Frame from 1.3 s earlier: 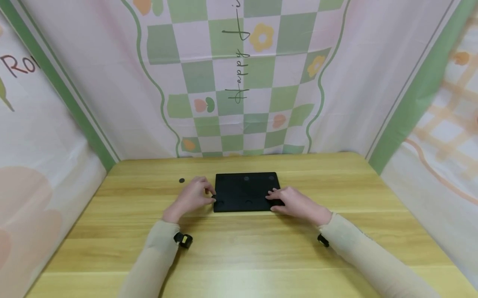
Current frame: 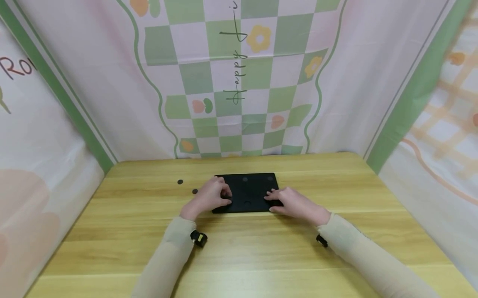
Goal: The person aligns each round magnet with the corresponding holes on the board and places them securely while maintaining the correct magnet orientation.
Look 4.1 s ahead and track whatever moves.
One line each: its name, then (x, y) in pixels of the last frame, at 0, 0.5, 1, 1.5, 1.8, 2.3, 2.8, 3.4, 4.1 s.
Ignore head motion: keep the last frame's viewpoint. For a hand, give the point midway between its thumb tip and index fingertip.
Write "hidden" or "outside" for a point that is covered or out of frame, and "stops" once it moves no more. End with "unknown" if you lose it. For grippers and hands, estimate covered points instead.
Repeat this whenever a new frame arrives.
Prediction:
small round dark magnet: (230, 199) (236, 200) (241, 200) (245, 200) (248, 202) stops
left hand: (241, 200) (247, 201) (251, 201) (256, 201) (258, 202) stops

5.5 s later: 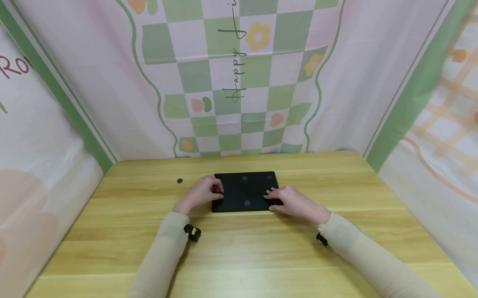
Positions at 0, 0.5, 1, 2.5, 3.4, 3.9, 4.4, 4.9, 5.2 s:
left hand: (233, 196) (223, 193) (215, 192) (207, 190) (206, 190) (207, 189) (209, 189) stops

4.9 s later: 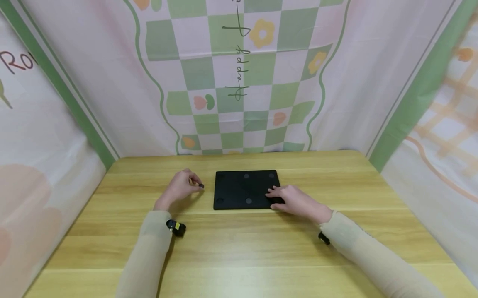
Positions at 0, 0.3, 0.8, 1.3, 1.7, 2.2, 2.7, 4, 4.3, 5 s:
small round dark magnet: (202, 185) (202, 187) (202, 189) (206, 191) (210, 192) (213, 194) (216, 196) (220, 199) stops
left hand: (212, 188) (212, 188) (213, 190) (217, 192) (220, 193) (224, 195) (227, 198) (231, 201) stops

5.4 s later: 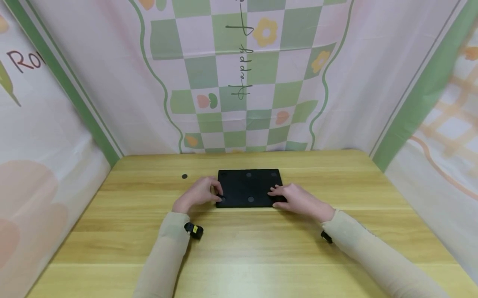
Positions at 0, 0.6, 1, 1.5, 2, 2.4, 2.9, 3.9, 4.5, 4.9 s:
left hand: (232, 198) (220, 189) (213, 186) (207, 184) (204, 181) (200, 179) (198, 178) stops

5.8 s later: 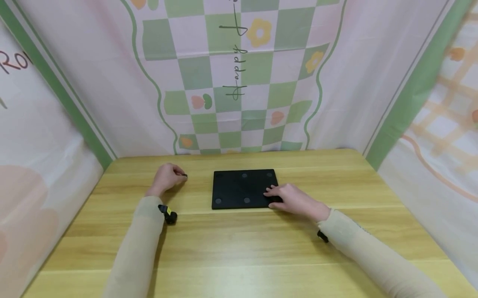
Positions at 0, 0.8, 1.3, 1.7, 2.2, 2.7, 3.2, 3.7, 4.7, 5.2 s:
small round dark magnet: (185, 175) (196, 173) (204, 172) (208, 173) (212, 173) (215, 173) (217, 174) stops
left hand: (196, 177) (207, 174) (214, 173) (219, 174) (223, 174) (226, 174) (227, 175) stops

